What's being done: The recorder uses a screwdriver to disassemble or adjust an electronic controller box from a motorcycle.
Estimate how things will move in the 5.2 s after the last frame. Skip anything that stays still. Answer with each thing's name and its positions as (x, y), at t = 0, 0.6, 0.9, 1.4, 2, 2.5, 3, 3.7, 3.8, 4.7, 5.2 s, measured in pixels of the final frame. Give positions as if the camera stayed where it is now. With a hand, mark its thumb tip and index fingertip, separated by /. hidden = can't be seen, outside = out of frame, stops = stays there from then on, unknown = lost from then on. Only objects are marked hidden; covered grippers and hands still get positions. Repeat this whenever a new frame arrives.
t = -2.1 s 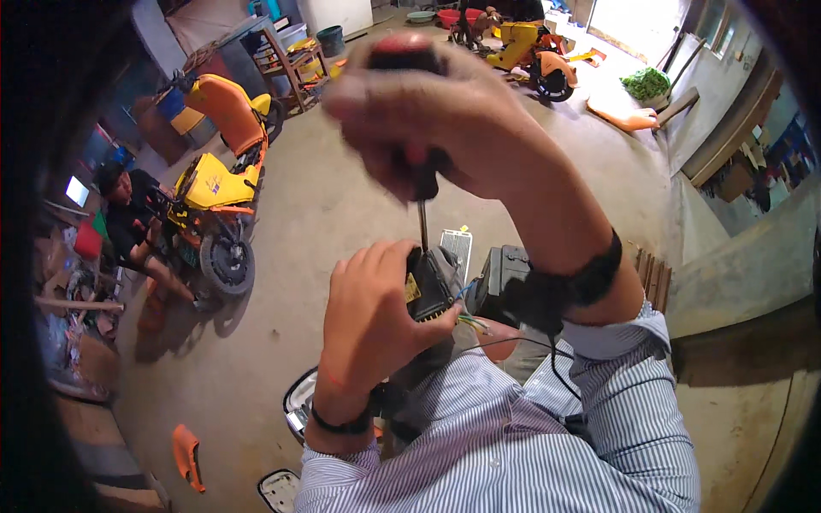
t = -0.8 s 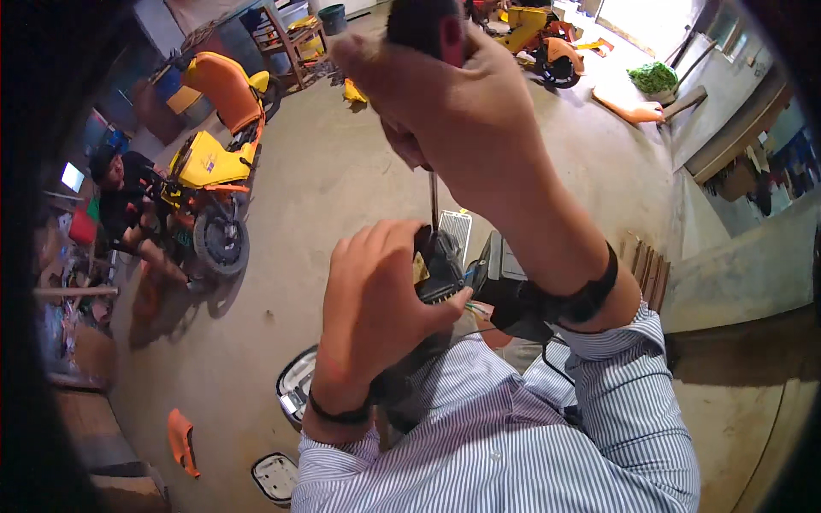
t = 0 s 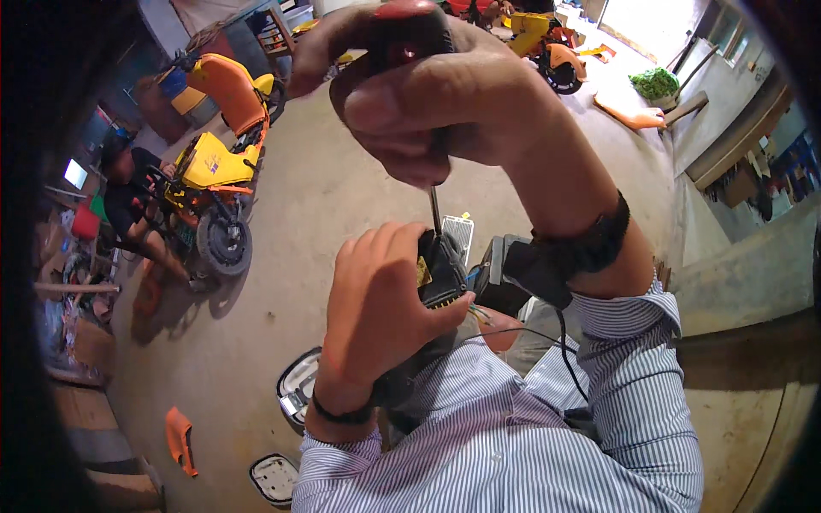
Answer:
red and black screwdriver: (425, 126) (404, 129) (408, 130) (433, 128) (432, 129) (429, 129) (427, 126) (443, 131) (437, 134) stops
right hand: (340, 99)/(316, 107) (304, 120)/(320, 119) (298, 121)/(307, 107) (344, 99)/(345, 88) (354, 117)/(343, 105) (359, 96)/(357, 86) (343, 87)/(350, 75) (357, 96)/(374, 90) (350, 98)/(371, 86) (362, 96)/(326, 89) (350, 111)/(384, 102)

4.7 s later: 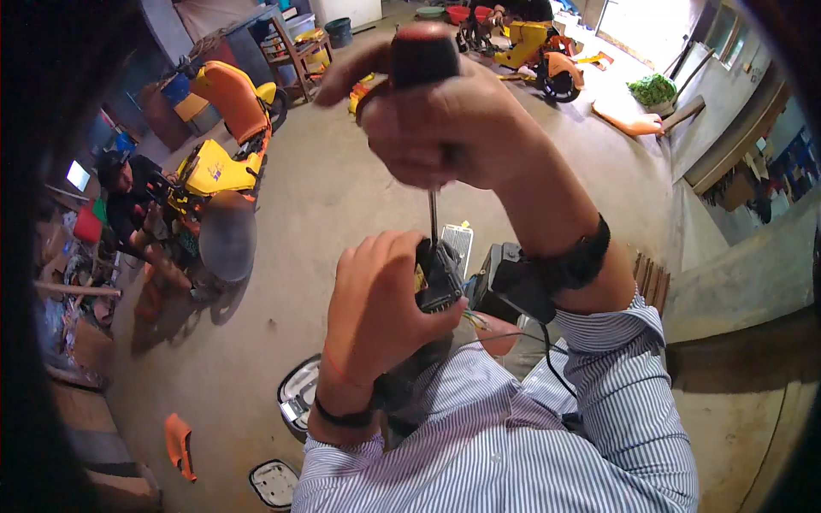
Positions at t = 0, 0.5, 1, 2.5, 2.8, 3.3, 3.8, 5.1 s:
red and black screwdriver: (430, 139) (433, 140) (441, 140) (449, 150) (458, 158) (466, 149) (449, 150) (455, 159)
right hand: (366, 111)/(333, 104) (355, 125)/(386, 116) (369, 120)/(401, 124) (372, 81)/(394, 101) (390, 153)/(391, 148) (407, 161)/(382, 139) (396, 119)/(385, 101) (389, 148)/(346, 120)

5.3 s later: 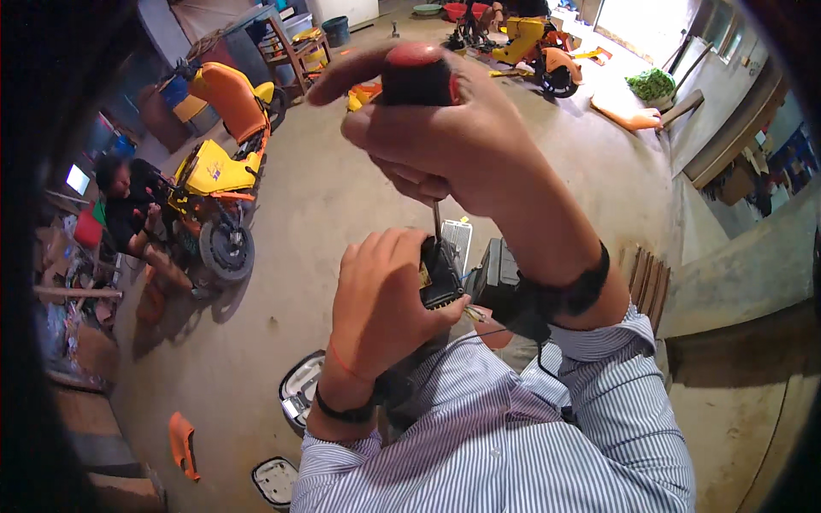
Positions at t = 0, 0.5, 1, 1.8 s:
red and black screwdriver: (428, 147) (452, 137) (464, 138) (438, 162)
black finned controller box: (440, 273) (438, 269) (438, 253) (443, 269)
left hand: (455, 298)/(426, 236) (453, 295)/(423, 236) (452, 275)/(420, 219) (460, 295)/(430, 238)
right hand: (349, 114)/(330, 95) (386, 114)/(348, 101) (401, 88)/(410, 77) (388, 113)/(359, 106)

